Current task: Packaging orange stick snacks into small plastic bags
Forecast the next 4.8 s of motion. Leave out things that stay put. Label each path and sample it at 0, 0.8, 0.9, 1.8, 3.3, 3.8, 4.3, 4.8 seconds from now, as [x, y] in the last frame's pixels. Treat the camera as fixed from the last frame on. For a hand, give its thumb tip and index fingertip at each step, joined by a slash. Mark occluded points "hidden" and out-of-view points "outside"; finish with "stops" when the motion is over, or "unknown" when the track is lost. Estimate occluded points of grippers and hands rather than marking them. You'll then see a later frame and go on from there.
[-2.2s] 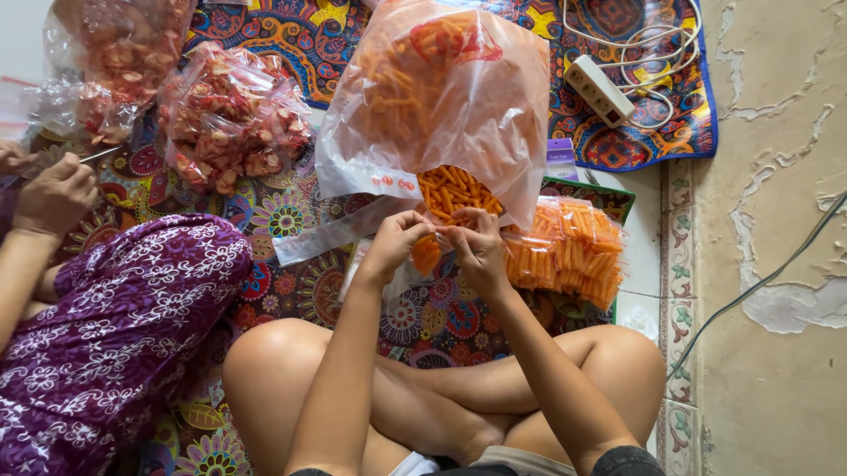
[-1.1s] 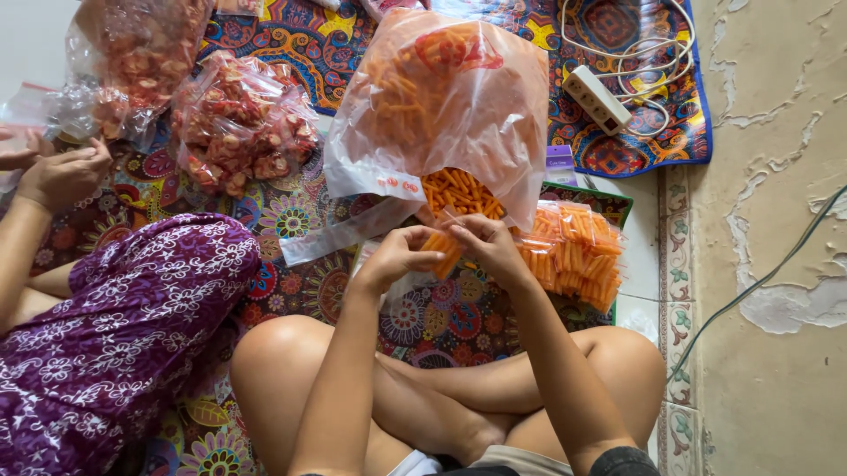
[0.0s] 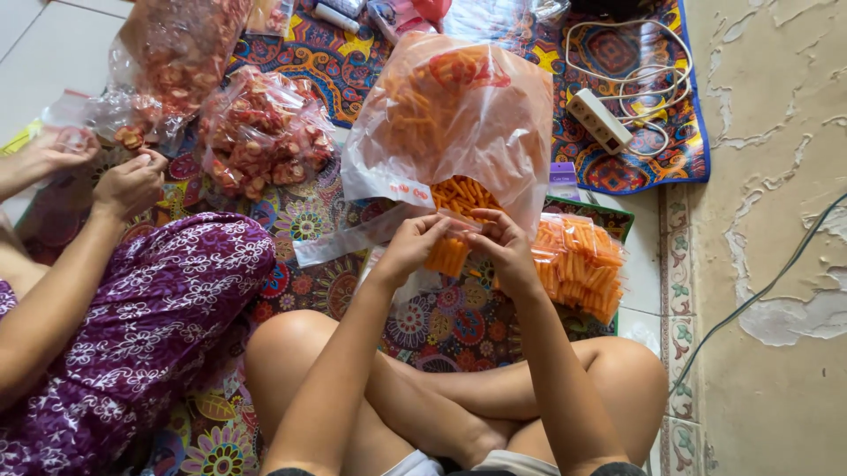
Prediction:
small clear bag of orange sticks: [449, 251] [427, 248] [433, 250] [444, 264] [415, 233] [430, 254] [435, 259] [443, 253]
orange snack stick: hidden hidden hidden [454, 237] [419, 217] [441, 246] [444, 251] hidden
orange snack stick: hidden hidden hidden hidden hidden [470, 231] [447, 237] [447, 235]
left hand: [457, 219]/[465, 224] [421, 213]/[447, 199] [410, 203]/[454, 202] [443, 219]/[478, 241] [398, 187]/[443, 203] [435, 214]/[466, 243] [434, 218]/[467, 244] [454, 245]/[463, 244]
right hand: [467, 233]/[473, 208] [472, 227]/[478, 225] [480, 225]/[486, 223] [470, 232]/[472, 227] [456, 232]/[463, 225] [487, 233]/[487, 225] [465, 234]/[466, 236] [464, 241]/[467, 237]

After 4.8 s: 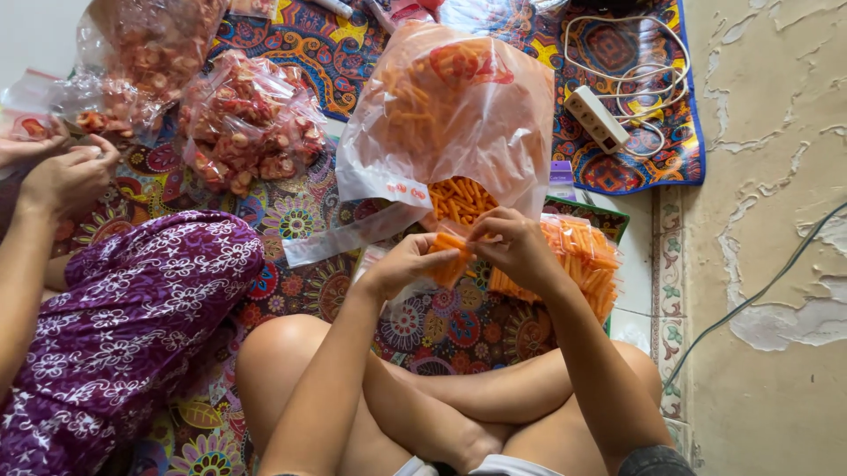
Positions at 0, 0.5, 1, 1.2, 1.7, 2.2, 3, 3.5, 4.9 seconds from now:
small clear bag of orange sticks: [447, 259] [446, 254] [448, 262] [449, 259] [445, 260] [452, 260] [449, 257] [453, 264] [507, 278]
left hand: [459, 252]/[467, 250] [463, 244]/[464, 238] [467, 255]/[464, 249] [464, 248]/[461, 242] [449, 232]/[450, 234] [463, 240]/[461, 236] [457, 238]/[457, 238] [476, 257]/[473, 249] [483, 272]/[481, 251]
right hand: [469, 247]/[472, 243] [464, 243]/[462, 241] [462, 255]/[461, 254] [463, 251]/[462, 253] [472, 250]/[470, 251] [466, 249]/[468, 245] [471, 251]/[472, 252] [474, 254]/[475, 254] [515, 288]/[519, 282]

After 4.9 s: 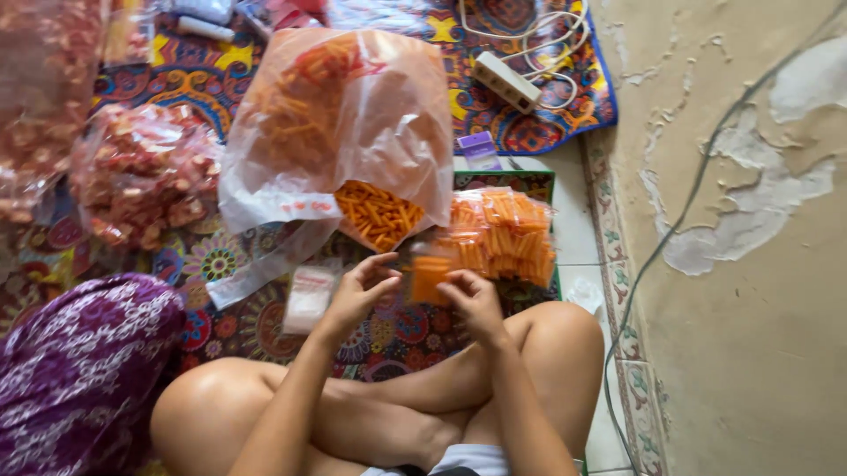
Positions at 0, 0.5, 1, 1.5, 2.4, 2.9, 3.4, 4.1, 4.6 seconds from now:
small clear bag of orange sticks: [431, 276] [522, 252] [520, 262] [514, 254] hidden hidden hidden hidden hidden
left hand: [398, 279]/[395, 258] [351, 270]/[345, 255] [353, 310]/[351, 303] [358, 292]/[355, 281] [361, 301]/[356, 295] [384, 294]/[378, 288] [377, 291]/[382, 293] [376, 292]/[375, 297] [369, 298]/[365, 305]
right hand: [441, 284]/[445, 277] [528, 249]/[534, 245] [519, 255]/[530, 252] [522, 256]/[529, 254] [369, 296]/[369, 293] [381, 290]/[380, 286] [374, 296]/[376, 296] [378, 289]/[378, 291] [374, 291]/[370, 294]

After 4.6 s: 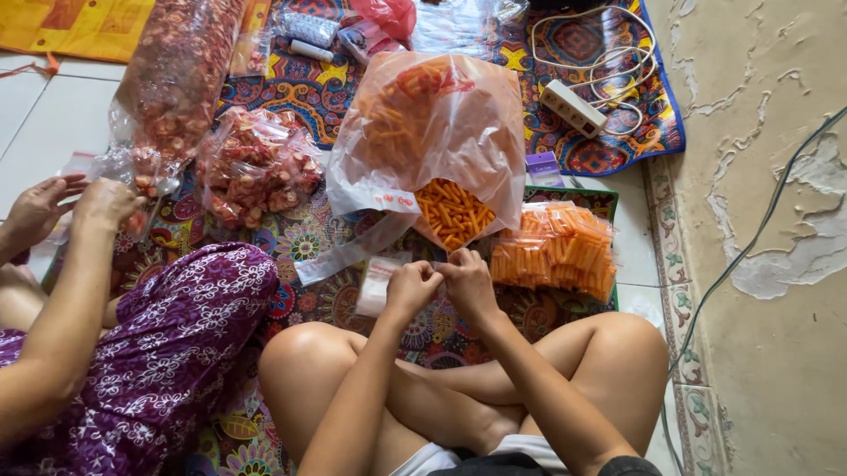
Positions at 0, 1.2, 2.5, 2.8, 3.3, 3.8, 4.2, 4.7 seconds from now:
small clear zip bag: [438, 275] [422, 268] [408, 252] [410, 253] [418, 267] stops
left hand: [440, 276]/[435, 282] [429, 233]/[445, 256] [399, 211]/[427, 231] [396, 210]/[425, 231] [418, 224]/[437, 256] [429, 237]/[445, 267] [432, 237]/[450, 261] [422, 224]/[446, 252]
right hand: [444, 271]/[441, 273] [442, 230]/[445, 222] [455, 211]/[457, 203] [457, 214]/[466, 207] [454, 245]/[450, 232] [456, 258]/[453, 254] [448, 262]/[441, 253] [445, 247]/[435, 236]

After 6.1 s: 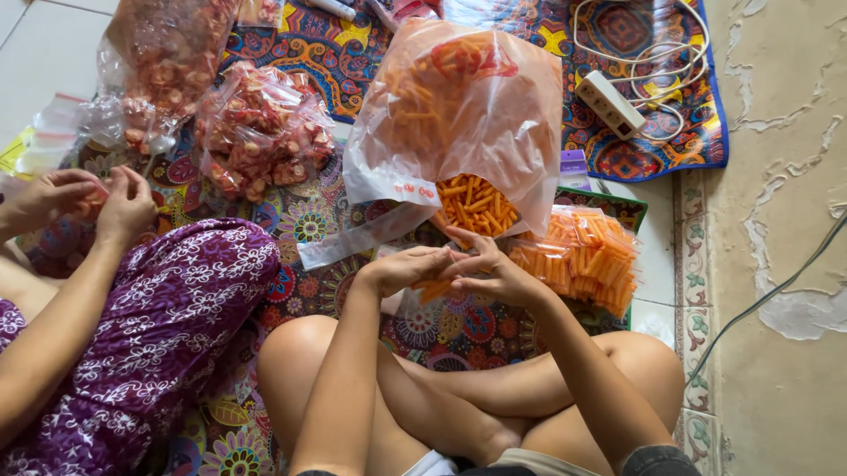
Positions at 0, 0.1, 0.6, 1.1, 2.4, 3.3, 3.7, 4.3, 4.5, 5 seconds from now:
small clear zip bag: [434, 286] [432, 287] [431, 276] [435, 257] [442, 266] [441, 267] [438, 271] [429, 265] stops
small bunch of orange snack sticks: [434, 288] [431, 291] [429, 277] [434, 260] [438, 274] hidden hidden hidden hidden hidden
left hand: [455, 247]/[464, 265] [454, 248]/[464, 264] [435, 229]/[462, 237] [421, 204]/[464, 219] [446, 218]/[469, 250] [443, 215]/[470, 250] [442, 218]/[467, 250] [433, 213]/[460, 242] [434, 210]/[461, 238] [426, 214]/[456, 240]
right hand: [452, 290]/[442, 278] [447, 287]/[436, 280] [462, 215]/[458, 217] [458, 194]/[456, 192] [460, 244]/[457, 231] [460, 235]/[460, 248] [445, 248]/[447, 262] [449, 187]/[449, 179] [444, 186]/[441, 176] [457, 206]/[449, 193]

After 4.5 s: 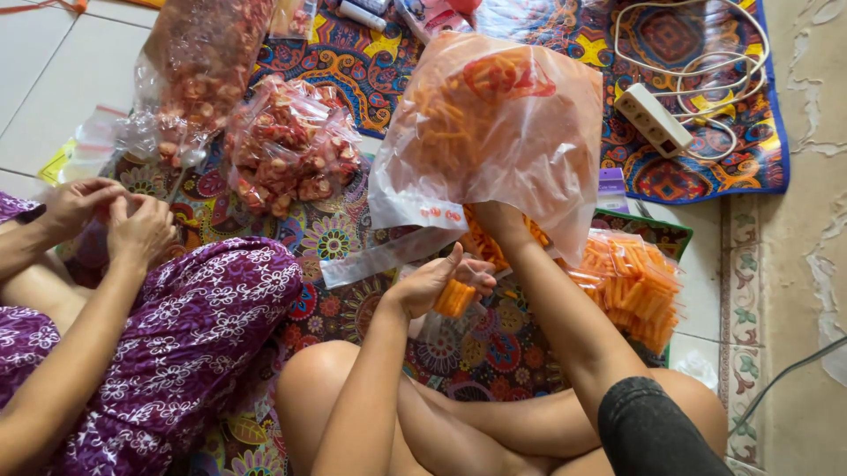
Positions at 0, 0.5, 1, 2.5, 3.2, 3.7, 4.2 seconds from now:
left hand: [463, 241]/[490, 268] [454, 245]/[485, 271] [445, 243]/[480, 268] [452, 239]/[485, 267] [449, 241]/[482, 267] [466, 255]/[485, 289] [471, 253]/[479, 296]
right hand: [472, 204]/[469, 194] [484, 222]/[476, 209] [497, 242]/[505, 231] [490, 226]/[491, 220] [483, 226]/[489, 212] [476, 285]/[476, 275] [475, 272]/[470, 297]

